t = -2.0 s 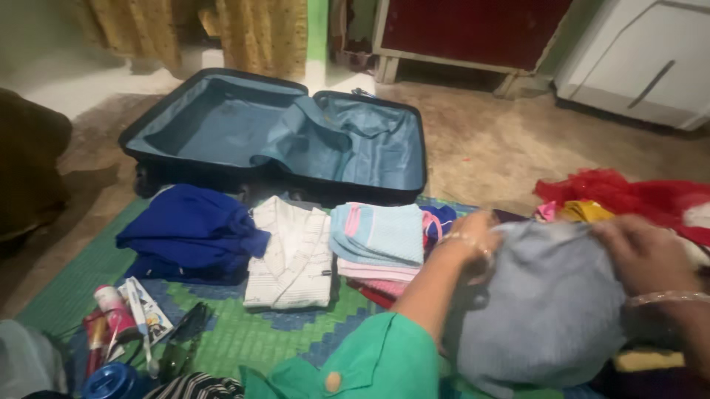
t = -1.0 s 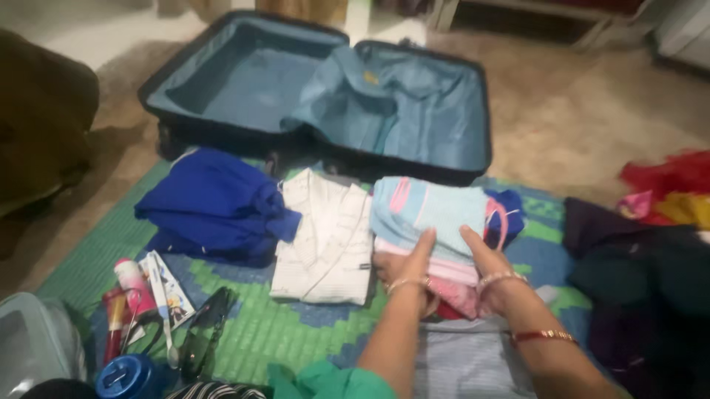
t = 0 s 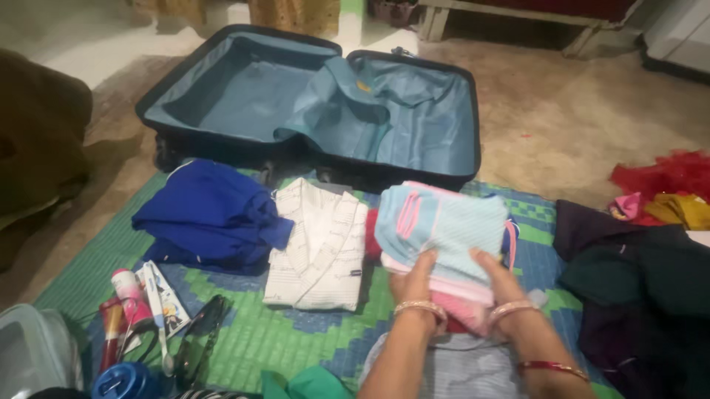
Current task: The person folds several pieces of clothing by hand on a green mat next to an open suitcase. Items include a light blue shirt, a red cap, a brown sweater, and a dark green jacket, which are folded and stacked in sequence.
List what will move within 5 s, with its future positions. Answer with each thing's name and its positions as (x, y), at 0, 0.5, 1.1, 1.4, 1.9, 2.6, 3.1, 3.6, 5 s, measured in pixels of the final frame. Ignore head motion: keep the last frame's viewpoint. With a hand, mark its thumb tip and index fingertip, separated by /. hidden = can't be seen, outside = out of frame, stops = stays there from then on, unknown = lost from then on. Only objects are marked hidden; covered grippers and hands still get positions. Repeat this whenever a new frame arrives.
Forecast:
light blue ribbed shirt: (460, 368) (460, 368) (460, 368) (460, 368) (474, 341) (452, 318) (450, 320) (456, 311) (464, 326)
stack of folded blue and pink clothes: (442, 246) (594, 159) (524, 187) stops
left hand: (435, 251)/(414, 241) (574, 159)/(552, 154) (523, 178)/(488, 192) (521, 198)/(489, 213) (429, 329)/(416, 308) (428, 266)/(430, 260) (422, 294)/(423, 277) (434, 325)/(414, 264) (385, 291)/(379, 290)
right hand: (474, 249)/(470, 261) (629, 157)/(634, 162) (552, 184)/(548, 195) (554, 193)/(564, 201) (501, 320)/(493, 290) (514, 302)/(513, 295) (499, 298)/(500, 276) (534, 289)/(547, 280) (490, 394)/(483, 377)

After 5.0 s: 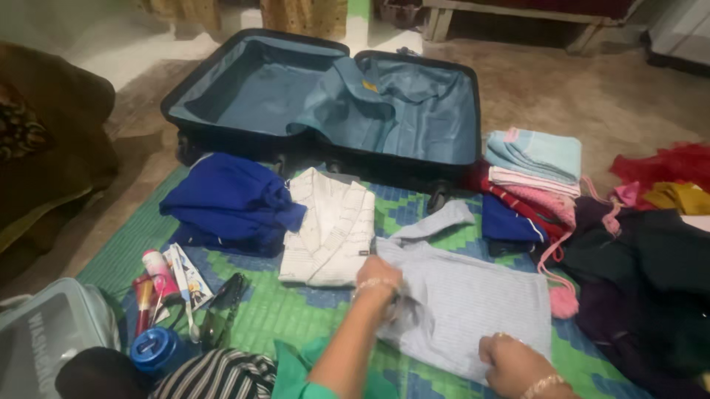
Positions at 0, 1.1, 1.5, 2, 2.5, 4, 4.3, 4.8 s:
light blue ribbed shirt: (466, 305) (440, 291) (454, 299) (456, 297) (459, 301) (454, 322) (450, 314) (451, 314)
left hand: (393, 275)/(387, 275) (362, 298)/(352, 290) (414, 314)/(417, 311) (410, 306)/(415, 297) (423, 302)/(427, 275) (436, 391)/(442, 340) (439, 361)/(439, 346) (401, 276)/(419, 287)
right hand: (491, 370)/(485, 355) (469, 358)/(465, 336) (527, 372)/(523, 356) (530, 360)/(533, 356) (541, 343)/(562, 341) (426, 247)/(427, 240) (444, 221)/(444, 226) (456, 227)/(455, 222)

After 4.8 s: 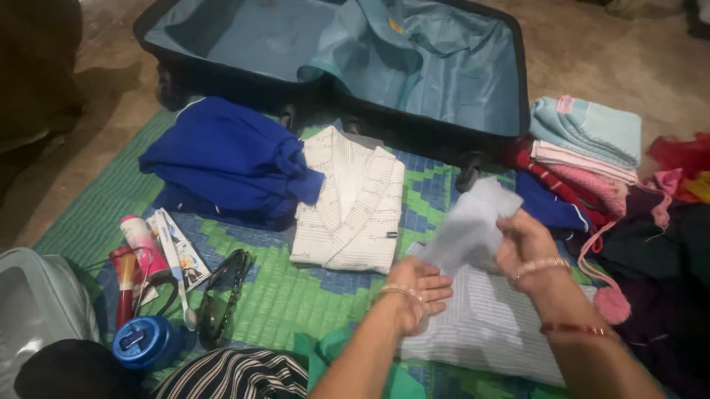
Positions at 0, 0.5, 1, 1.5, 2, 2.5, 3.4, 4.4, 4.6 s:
light blue ribbed shirt: (488, 310) (509, 315) (516, 321) (508, 322) (508, 317) (507, 334) (505, 331) (515, 344) (510, 345)
left hand: (426, 260)/(442, 272) (415, 293)/(413, 289) (436, 291)/(436, 286) (446, 279)/(452, 271) (435, 245)/(436, 231) (427, 290)/(430, 282) (433, 298)/(429, 286) (464, 310)/(467, 300) (461, 320)/(456, 311)
right hand: (501, 213)/(498, 206) (459, 310)/(450, 305) (451, 309)/(465, 295) (559, 303)/(542, 282) (577, 292)/(570, 286) (594, 314)/(591, 311) (583, 317)/(587, 293) (536, 275)/(522, 257) (492, 271)/(481, 262)

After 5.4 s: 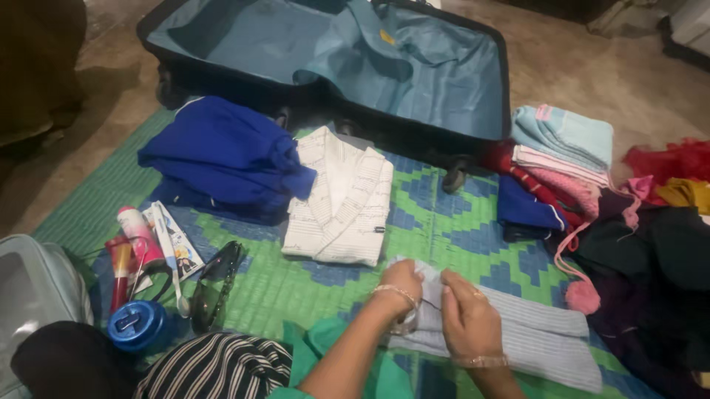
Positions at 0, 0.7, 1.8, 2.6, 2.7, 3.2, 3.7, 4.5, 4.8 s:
light blue ribbed shirt: (494, 330) (485, 325) (449, 311) (436, 307) (427, 305) (442, 290) (457, 276) (448, 269) (449, 257)
left hand: (421, 273)/(414, 271) (465, 330)/(454, 281) (472, 261)/(459, 269) (426, 299)/(428, 272) (426, 352)/(439, 283) (428, 280)/(424, 242) (384, 230)/(440, 236) (432, 271)/(401, 249) (430, 264)/(418, 220)
right hand: (446, 293)/(446, 277) (498, 322)/(517, 299) (475, 277)/(484, 262) (456, 296)/(475, 279) (462, 301)/(489, 300) (493, 261)/(493, 250) (483, 288)/(473, 274) (450, 277)/(461, 251) (464, 249)/(485, 245)

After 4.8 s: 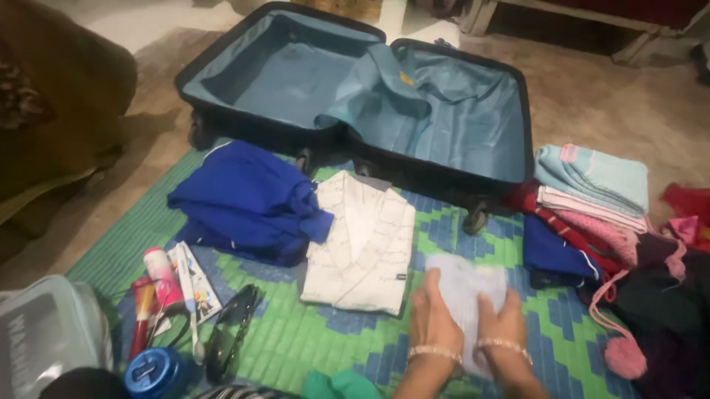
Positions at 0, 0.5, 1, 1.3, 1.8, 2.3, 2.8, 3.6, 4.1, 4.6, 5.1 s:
light blue ribbed shirt: (466, 305) (443, 253) (449, 255) stops
red and cream striped knit cap: hidden hidden hidden outside outside outside (706, 304) (546, 311) (559, 317) (592, 325) (521, 326)
left hand: (445, 313)/(431, 265) (451, 267)/(439, 236) (460, 271)/(450, 240) (567, 307)/(558, 270) outside outside outside (556, 314)/(550, 306) (588, 298)/(558, 289) (592, 307)/(578, 305) (501, 311)/(484, 295)
right hand: (482, 295)/(505, 290) (431, 280)/(445, 238) (461, 289)/(455, 247) (570, 331)/(559, 286) outside outside outside (658, 380)/(612, 335) (652, 352)/(636, 313) (684, 336)/(684, 321) (596, 385)/(593, 367)

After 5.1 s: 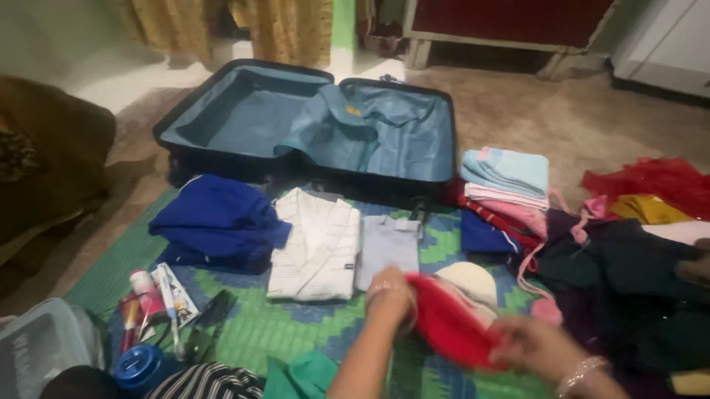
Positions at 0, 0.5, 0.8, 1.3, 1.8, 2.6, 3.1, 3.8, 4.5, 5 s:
red and cream striped knit cap: (457, 314) (437, 332) (456, 331) (466, 354) (451, 343) (487, 295) (511, 188) (502, 159) (507, 171) (507, 171)
brown sweater: (694, 273) (694, 273) (694, 273) (694, 273) (694, 273) (694, 273) hidden hidden outside outside
left hand: (411, 291)/(400, 280) (449, 354)/(436, 309) (439, 321)/(433, 323) (429, 316)/(420, 304) (446, 322)/(418, 309) (479, 274)/(457, 269) (517, 177)/(473, 156) (512, 177)/(515, 152) (670, 290)/(674, 269) (631, 240)/(630, 211)
right hand: (498, 345)/(498, 331) (456, 322)/(462, 294) (481, 309)/(488, 295) (489, 354)/(472, 330) (455, 341)/(462, 311) (502, 291)/(505, 279) (530, 188)/(542, 176) (520, 183)/(526, 166) (680, 284)/(682, 276) (630, 241)/(638, 231)

